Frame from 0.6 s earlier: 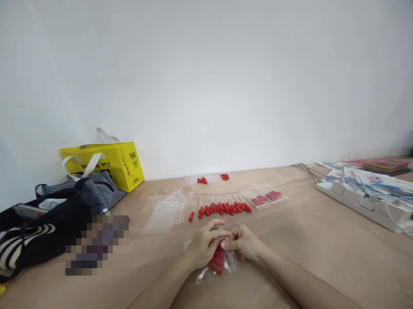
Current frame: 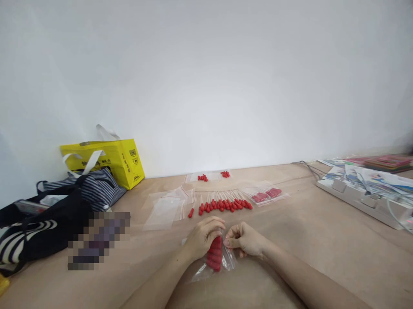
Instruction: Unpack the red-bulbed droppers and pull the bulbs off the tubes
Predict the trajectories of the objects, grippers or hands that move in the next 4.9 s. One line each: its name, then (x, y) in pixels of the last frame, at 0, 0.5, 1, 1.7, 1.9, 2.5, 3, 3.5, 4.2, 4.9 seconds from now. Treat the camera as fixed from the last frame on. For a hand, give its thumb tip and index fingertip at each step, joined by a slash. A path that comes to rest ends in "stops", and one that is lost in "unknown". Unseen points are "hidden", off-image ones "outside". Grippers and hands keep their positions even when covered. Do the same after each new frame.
clear zip bag: (210, 259) (210, 260) (212, 255) (212, 257) (212, 257) (219, 248) (220, 244) stops
bunch of red-bulbed droppers: (216, 246) (217, 248) (218, 242) (218, 248) (218, 248) (224, 239) (225, 235) (223, 235) (226, 237) (228, 235)
pair of red-bulbed droppers: (214, 263) (213, 263) (216, 259) (216, 261) (216, 260) (225, 253) (226, 249) stops
left hand: (217, 232)/(226, 233) (221, 233)/(227, 241) (219, 230)/(225, 237) (224, 237)/(225, 242) (223, 236)/(224, 244) (214, 259)/(217, 234) (214, 249)/(218, 233) stops
right hand: (221, 245)/(229, 247) (220, 243)/(229, 246) (220, 237)/(229, 245) (228, 240)/(230, 244) (228, 239)/(230, 243) (233, 239)/(232, 238) (236, 257)/(230, 241) (232, 253)/(227, 237) (234, 257)/(227, 240) (234, 245)/(224, 239)

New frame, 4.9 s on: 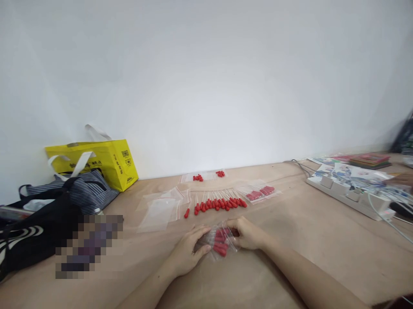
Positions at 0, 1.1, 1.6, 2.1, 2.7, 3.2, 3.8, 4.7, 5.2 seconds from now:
bunch of red-bulbed droppers: (223, 233) (237, 229) (246, 224) (258, 198) (197, 213) (194, 212) (190, 211) stops
pair of red-bulbed droppers: (220, 248) (218, 243) (218, 243) (218, 243) (218, 243) (218, 243) (218, 242) (222, 237) (235, 233)
left hand: (209, 247)/(213, 230) (209, 246)/(212, 229) (205, 245)/(209, 228) (204, 237)/(207, 226) (200, 202)/(201, 204) unknown
right hand: (229, 243)/(219, 238) (241, 238)/(233, 232) (245, 233)/(240, 223) (253, 202)/(251, 199) (220, 229)/(210, 219) (233, 219)/(230, 220) (229, 234)/(228, 237) (227, 241)/(227, 237) (234, 244)/(233, 240)

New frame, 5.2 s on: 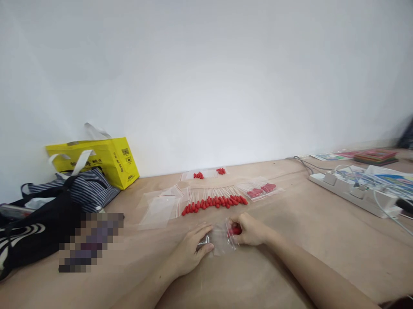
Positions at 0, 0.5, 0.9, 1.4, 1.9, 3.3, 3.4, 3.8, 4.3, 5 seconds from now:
clear zip bag: (216, 240) (214, 241) (217, 244) (209, 242) (208, 241) (180, 224) (167, 209) (166, 204) (153, 213) (153, 219)
clear zip bag: (252, 191) (252, 191) (252, 191) (252, 191) (252, 191) (252, 191) (252, 191) (251, 190) (250, 189) (208, 238)
pair of red-bulbed droppers: (235, 231) (258, 198) (229, 216) (201, 204) (201, 203) hidden hidden hidden hidden hidden
left hand: (211, 245)/(215, 228) (210, 238)/(213, 228) (221, 209)/(223, 210) (205, 187)/(204, 188) (204, 186)/(203, 185) (177, 211)/(176, 203) (162, 203)/(159, 198) (171, 209)/(169, 201) (170, 207)/(170, 204) (193, 221)/(199, 214)
right hand: (234, 242)/(233, 237) (252, 204)/(250, 203) (227, 221)/(222, 211) (227, 226)/(225, 219) (228, 225)/(227, 217) (232, 217)/(229, 205) (236, 210)/(234, 202) (259, 197)/(256, 191) (255, 192)/(254, 194) (228, 224)/(225, 229)

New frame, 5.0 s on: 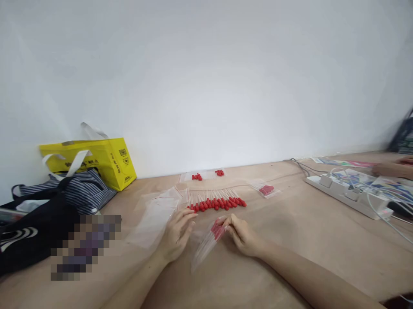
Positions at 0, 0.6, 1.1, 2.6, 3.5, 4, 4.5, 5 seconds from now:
clear zip bag: (208, 241) (212, 242) (214, 239) (213, 245) (214, 241) (217, 234) stops
pair of red-bulbed droppers: hidden (213, 232) (214, 230) (219, 232) (218, 228) stops
left hand: (193, 223)/(198, 217) (216, 252)/(217, 223) (217, 250)/(218, 222) (221, 221)/(225, 229) (221, 217)/(225, 223) (214, 249)/(218, 226) stops
right hand: (228, 227)/(225, 232) (224, 227)/(230, 233) (224, 231)/(227, 219) (229, 230)/(226, 225) (231, 225)/(231, 228) (230, 232)/(229, 234) (230, 245)/(226, 232) (227, 246)/(229, 234)

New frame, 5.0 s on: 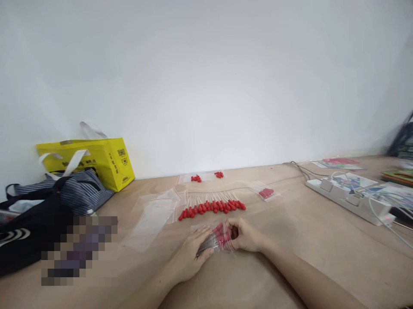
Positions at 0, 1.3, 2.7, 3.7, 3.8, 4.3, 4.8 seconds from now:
bunch of red-bulbed droppers: (225, 235) (266, 203) (248, 203) stops
pair of red-bulbed droppers: (218, 230) (219, 230) (219, 230) (221, 234) (221, 234) (235, 232) (261, 196)
right hand: (226, 251)/(228, 238) (263, 207)/(266, 207) (245, 200)/(246, 206) unknown

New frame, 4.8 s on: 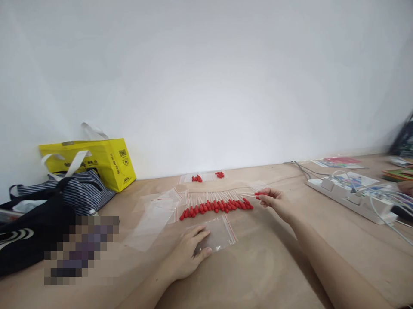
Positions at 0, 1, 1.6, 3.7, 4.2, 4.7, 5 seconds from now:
clear zip bag: (215, 236) (207, 240) (157, 217) (144, 226) stops
clear zip bag of droppers: (264, 191) (264, 191) (264, 191) (275, 195) (210, 222) (208, 240) (205, 251)
pair of red-bulbed droppers: (261, 196) (243, 201) stops
left hand: (210, 250)/(211, 233) (196, 234)/(193, 235) (142, 216)/(138, 215) (169, 214)/(172, 216) (192, 221)/(197, 216) (211, 252)/(214, 231) (212, 228)/(223, 224)
right hand: (258, 197)/(257, 197) (238, 202)/(238, 198) (246, 195)/(247, 193) (281, 189)/(281, 187) (226, 213)/(230, 211) (221, 233)/(223, 237) (216, 233)/(224, 242)

